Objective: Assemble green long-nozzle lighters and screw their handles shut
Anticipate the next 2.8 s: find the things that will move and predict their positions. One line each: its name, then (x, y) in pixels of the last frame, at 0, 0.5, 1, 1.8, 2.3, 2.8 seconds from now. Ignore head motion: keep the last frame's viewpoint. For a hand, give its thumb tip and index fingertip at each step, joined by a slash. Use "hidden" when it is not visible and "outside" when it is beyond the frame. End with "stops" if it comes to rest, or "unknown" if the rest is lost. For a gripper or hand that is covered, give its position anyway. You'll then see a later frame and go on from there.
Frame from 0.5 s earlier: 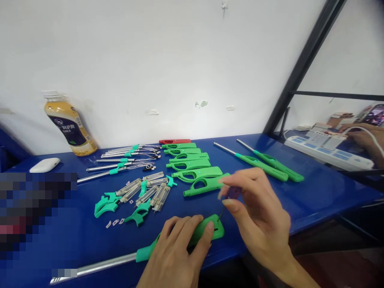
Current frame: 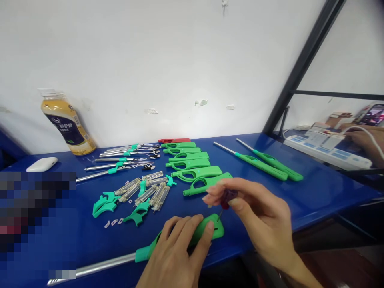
small purple-handled screwdriver: (227, 199) (232, 192) (230, 201) stops
right hand: (225, 199)/(217, 186) (225, 193)/(229, 179) (229, 198)/(220, 187) (231, 201)/(216, 187) (223, 201)/(214, 186) (222, 201)/(213, 192)

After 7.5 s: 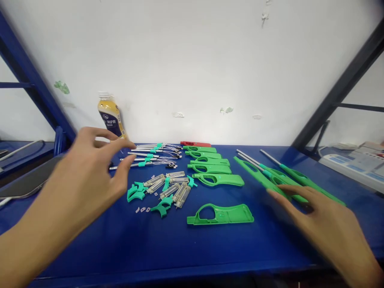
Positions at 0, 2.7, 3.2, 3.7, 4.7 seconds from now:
small purple-handled screwdriver: hidden (302, 259) (284, 260) (273, 265) (270, 259)
green handle shell half: (221, 214) (248, 255) (223, 244) (222, 250) (221, 242)
green handle shell half: hidden (214, 223) (213, 216) stops
right hand: (269, 194)/(274, 191) (269, 246)/(249, 247) (239, 245)/(229, 219) (232, 257)/(225, 235) (237, 243)/(227, 241)

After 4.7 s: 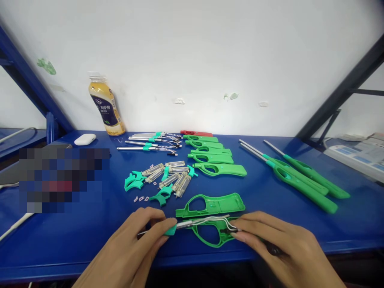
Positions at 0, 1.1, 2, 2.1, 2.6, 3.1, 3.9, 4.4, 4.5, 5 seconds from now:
small purple-handled screwdriver: (273, 249) (272, 250) (272, 249) (271, 249) (272, 248) (272, 248) (281, 259) (285, 273) (284, 273) (289, 280)
metal nozzle with teal collar and wires: (170, 230) (169, 227) (169, 227) (168, 228) (168, 227) (166, 227) (165, 231) (158, 239) stops
left hand: (159, 235)/(178, 219) (162, 242)/(178, 228) (171, 230)/(193, 218) (170, 231)/(192, 218) (168, 231)/(189, 219) (163, 231)/(189, 220) (153, 241)/(195, 226) (178, 235)/(186, 228) stops
right hand: (239, 233)/(228, 230) (242, 236)/(229, 229) (239, 235)/(229, 228) (241, 235)/(230, 228) (239, 234)/(230, 228) (239, 232)/(230, 228) (247, 235)/(237, 230) (244, 242)/(231, 237) (244, 244)/(231, 237) (247, 243)/(235, 238)

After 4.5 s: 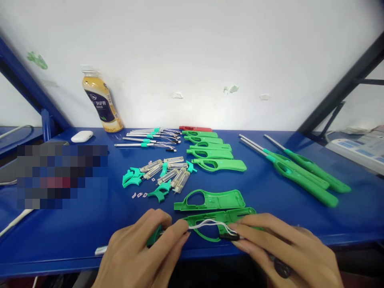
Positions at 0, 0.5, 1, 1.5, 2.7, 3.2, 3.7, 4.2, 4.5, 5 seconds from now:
small purple-handled screwdriver: (282, 267) (287, 274) (285, 275) (285, 273) (272, 249) (269, 246) (269, 246) (273, 245) (266, 240) (265, 240)
metal nozzle with teal collar and wires: (155, 235) (156, 235) (156, 236) (156, 236) (165, 225) stops
teal plastic trigger: (160, 192) (160, 192) (160, 192) (160, 192) (160, 192) (160, 192) (160, 192) (162, 191) (162, 195) (218, 225)
left hand: (176, 230)/(186, 224) (173, 231)/(187, 222) (167, 234)/(181, 219) (170, 234)/(181, 223) (170, 227)/(191, 217) (168, 225)/(191, 218) (160, 213)/(175, 204) (152, 193)/(157, 189) (142, 198)/(156, 192) (189, 225)/(209, 217)
right hand: (242, 239)/(229, 232) (245, 238)/(234, 233) (245, 239)/(233, 234) (244, 238)/(231, 233) (241, 227)/(229, 223) (238, 229)/(227, 222) (239, 229)/(227, 221) (240, 228)/(229, 216) (237, 223)/(228, 216) (236, 226)/(229, 221)

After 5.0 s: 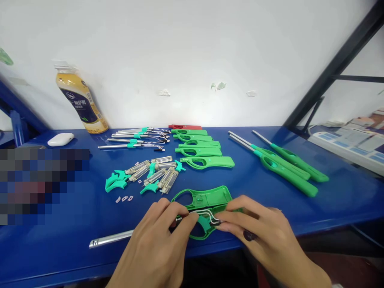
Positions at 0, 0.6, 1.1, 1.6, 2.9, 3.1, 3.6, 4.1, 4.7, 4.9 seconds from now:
small purple-handled screwdriver: (250, 235) (252, 233) (253, 235) (244, 232) (243, 225) (243, 228) (243, 234) (241, 231) (246, 225) (246, 228)
left hand: (177, 226)/(196, 217) (184, 220)/(199, 222) (182, 217)/(196, 223) (184, 220)/(199, 220) (175, 219)/(188, 218) (169, 224)/(189, 214) (167, 224)/(189, 213) (170, 223)/(192, 211) (173, 222)/(191, 214) (177, 226)/(200, 217)
right hand: (222, 223)/(216, 219) (228, 217)/(219, 224) (227, 219)/(219, 226) (215, 227)/(209, 215) (213, 223)/(213, 218) (214, 227)/(214, 221) (212, 230)/(210, 222) (211, 226)/(206, 218) (220, 219)/(208, 218) (221, 222)/(209, 223)

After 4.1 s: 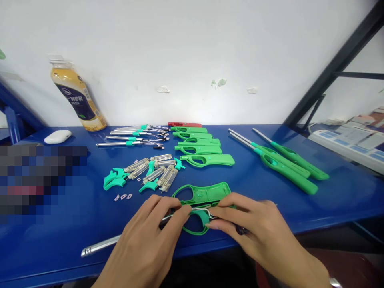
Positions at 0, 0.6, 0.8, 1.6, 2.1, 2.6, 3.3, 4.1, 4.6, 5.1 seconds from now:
small purple-handled screwdriver: (241, 229) (246, 223) (246, 227) (249, 233) (247, 231) (242, 231) (240, 228) (241, 229) (245, 231) (242, 229)
metal nozzle with teal collar and wires: (145, 229) (144, 229) (143, 230) (142, 232) (143, 231) (143, 232) (142, 232) (141, 236) (152, 230) (144, 233)
left hand: (170, 221)/(191, 209) (173, 221)/(190, 212) (176, 224)/(200, 215) (184, 238)/(204, 221) (178, 228)/(203, 220) (184, 230)/(203, 219) (189, 230)/(201, 212) (192, 225)/(203, 219) (154, 236)/(167, 218) (142, 234)/(166, 225)
right hand: (211, 224)/(206, 216) (220, 217)/(208, 217) (221, 220)/(209, 221) (221, 222)/(207, 211) (219, 221)/(211, 218) (219, 218)/(213, 218) (213, 220)/(208, 215) (217, 220)/(205, 215) (213, 225)/(205, 208) (212, 225)/(205, 208)

